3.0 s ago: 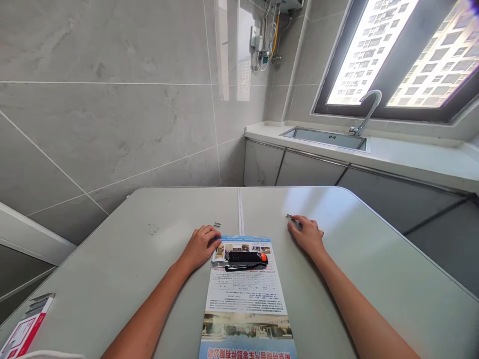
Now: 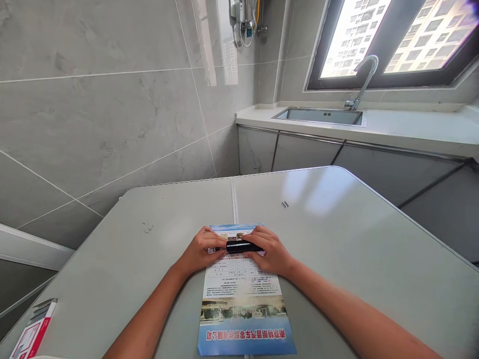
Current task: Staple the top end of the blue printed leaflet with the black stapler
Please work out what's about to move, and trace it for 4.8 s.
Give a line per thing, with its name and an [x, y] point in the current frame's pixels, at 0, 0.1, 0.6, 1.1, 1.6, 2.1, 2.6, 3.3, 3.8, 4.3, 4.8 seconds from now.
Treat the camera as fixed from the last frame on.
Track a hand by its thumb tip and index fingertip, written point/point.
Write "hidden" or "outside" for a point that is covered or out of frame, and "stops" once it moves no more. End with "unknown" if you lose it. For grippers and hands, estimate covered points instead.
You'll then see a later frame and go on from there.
black stapler with orange button: [244, 245] [244, 245] [249, 242] [247, 244] [247, 244] [251, 239] [251, 241] [248, 257] [244, 255] [288, 212] [281, 228]
left hand: [226, 250]/[231, 250] [226, 250]/[231, 250] [223, 248]/[229, 247] [224, 247]/[227, 248] [225, 248]/[228, 248] [220, 245]/[226, 245] [223, 249]/[233, 247] [231, 263]/[231, 251] [228, 252]/[231, 245] [228, 250]/[230, 234] [228, 251]/[231, 236]
right hand: [245, 252]/[239, 241] [245, 252]/[239, 240] [248, 247]/[244, 237] [248, 248]/[242, 238] [248, 249]/[242, 238] [252, 243]/[248, 233] [251, 245]/[248, 236] [246, 263]/[241, 251] [240, 262]/[238, 248] [284, 214]/[285, 205] [276, 233]/[269, 223]

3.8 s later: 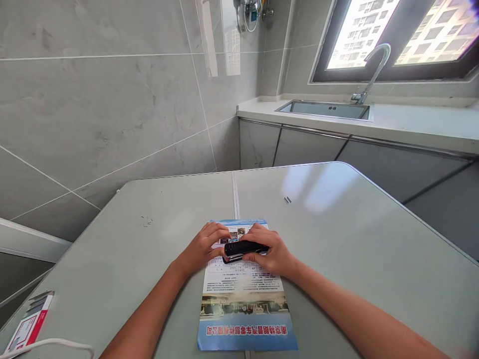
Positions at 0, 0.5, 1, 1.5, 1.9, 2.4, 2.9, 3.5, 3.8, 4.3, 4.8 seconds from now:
black stapler with orange button: [245, 250] [290, 207] [284, 223] [275, 221] [275, 220] [274, 221] [270, 220] [285, 205] [246, 235] [244, 257] [280, 252]
blue printed leaflet: [243, 277] [243, 277] [243, 277] [243, 277] [243, 277] [243, 277] [243, 277] [243, 277] [243, 277] [251, 278] [290, 271]
left hand: [229, 247]/[231, 239] [229, 244]/[231, 228] [228, 246]/[231, 230] [230, 248]/[232, 233] [231, 249]/[232, 234] [230, 250]/[232, 234] [229, 249]/[231, 233] [229, 247]/[231, 231] [224, 236]/[232, 231] [219, 229]/[226, 225] [219, 232]/[226, 227]
right hand: [242, 257]/[239, 243] [287, 209]/[288, 200] [278, 228]/[271, 218] [273, 225]/[257, 216] [272, 224]/[257, 215] [272, 224]/[255, 217] [270, 226]/[254, 218] [294, 209]/[287, 203] [257, 241]/[250, 234] [251, 262]/[248, 257] [293, 259]/[286, 254]

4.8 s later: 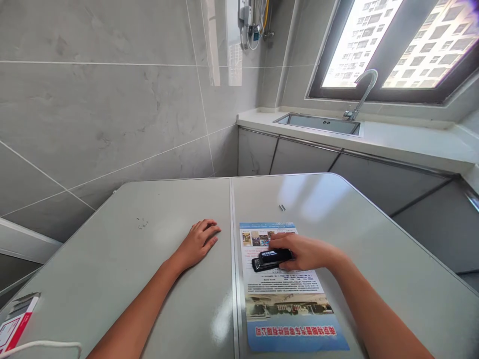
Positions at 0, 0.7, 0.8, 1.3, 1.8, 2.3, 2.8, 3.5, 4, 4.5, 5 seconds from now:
black stapler with orange button: [273, 259] [285, 257] [285, 257] [285, 257] [285, 257] [285, 258] [278, 269] [262, 270] [231, 264] [198, 262] [193, 261]
blue printed leaflet: [283, 278] [293, 274] [293, 274] [293, 274] [293, 274] [293, 277] [288, 285] [271, 287] [235, 285] [199, 282] [194, 282]
left hand: [215, 237]/[221, 232] [181, 212]/[173, 231] [178, 211]/[172, 229] [184, 212]/[177, 230] [185, 213]/[179, 231] [186, 213]/[179, 231] [195, 216]/[190, 236] [228, 244]/[227, 245] [206, 229]/[205, 236] [182, 231]/[181, 233] [181, 229]/[179, 230]
right hand: [285, 266]/[278, 260] [303, 212]/[316, 223] [301, 213]/[311, 223] [301, 216]/[297, 219] [298, 225]/[298, 223] [292, 220]/[288, 220] [272, 220]/[272, 221] [264, 222]/[262, 222] [255, 229]/[249, 223] [230, 225]/[224, 225] [234, 216]/[226, 216]

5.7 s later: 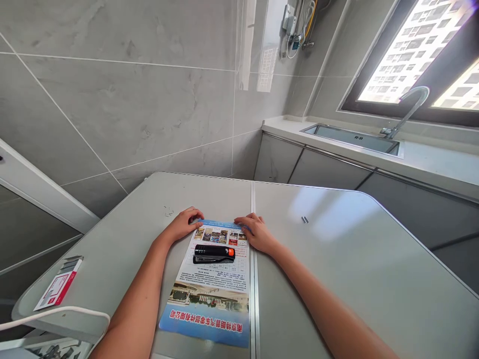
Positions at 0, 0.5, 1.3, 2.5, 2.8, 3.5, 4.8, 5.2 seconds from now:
short strip of staples: [305, 219] [292, 215] [272, 209] [224, 208] stops
left hand: [203, 223]/[203, 221] [202, 222]/[203, 221] [200, 215]/[203, 219] [200, 214]/[202, 219] [203, 211]/[204, 216] [218, 219]/[217, 224] [213, 216]/[211, 222] [214, 216]/[212, 222]
right hand: [245, 228]/[234, 223] [284, 210]/[282, 207] [275, 214]/[271, 210] [328, 227]/[330, 235] [326, 226]/[327, 234] [290, 225]/[294, 236] [253, 280]/[242, 273] [241, 273]/[236, 273]

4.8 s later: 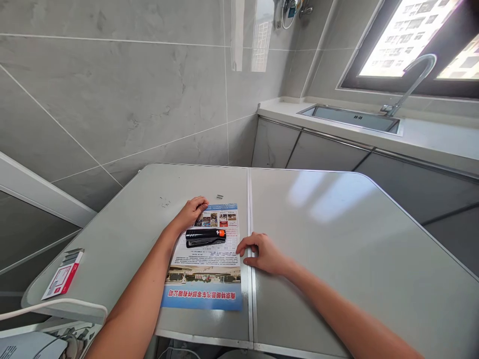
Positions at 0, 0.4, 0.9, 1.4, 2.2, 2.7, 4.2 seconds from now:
black stapler with orange button: [206, 237] [206, 237] [221, 242] [237, 250] [248, 251] [248, 251] [249, 244]
blue printed leaflet: [207, 252] [207, 252] [221, 258] [239, 269] [255, 259] stops
left hand: [208, 204]/[207, 210] [209, 204]/[208, 210] [221, 208]/[220, 213] [230, 223]/[233, 221] [238, 232]/[245, 222] [238, 233]/[245, 221] [236, 223]/[243, 216]
right hand: [249, 261]/[238, 256] [238, 256]/[233, 256] [258, 260]/[253, 268] [278, 268]/[276, 276] [284, 219]/[275, 217] [283, 219]/[271, 216] [250, 250]/[251, 244]

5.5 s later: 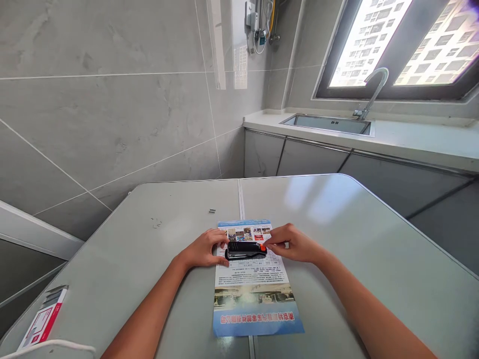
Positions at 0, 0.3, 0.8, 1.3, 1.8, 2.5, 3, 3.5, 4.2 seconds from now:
black stapler with orange button: [246, 250] [246, 250] [247, 250] [257, 237] [249, 242] [260, 234] [253, 255] stops
short strip of staples: hidden hidden hidden hidden hidden [226, 232] [228, 235] [231, 239] [247, 223]
left hand: [231, 266]/[225, 251] [230, 263]/[220, 253] [231, 263]/[219, 252] [223, 232]/[223, 226] [225, 248]/[236, 236] [223, 231]/[229, 227] [225, 228]/[227, 229] [231, 243]/[231, 242] [223, 229]/[223, 232]
right hand: [268, 245]/[268, 255] [268, 248]/[286, 255] [247, 261]/[244, 243] [258, 240]/[250, 232] [256, 251]/[238, 252] [261, 236]/[256, 229] [255, 262]/[251, 250] [247, 268]/[235, 243] [261, 234]/[250, 225]

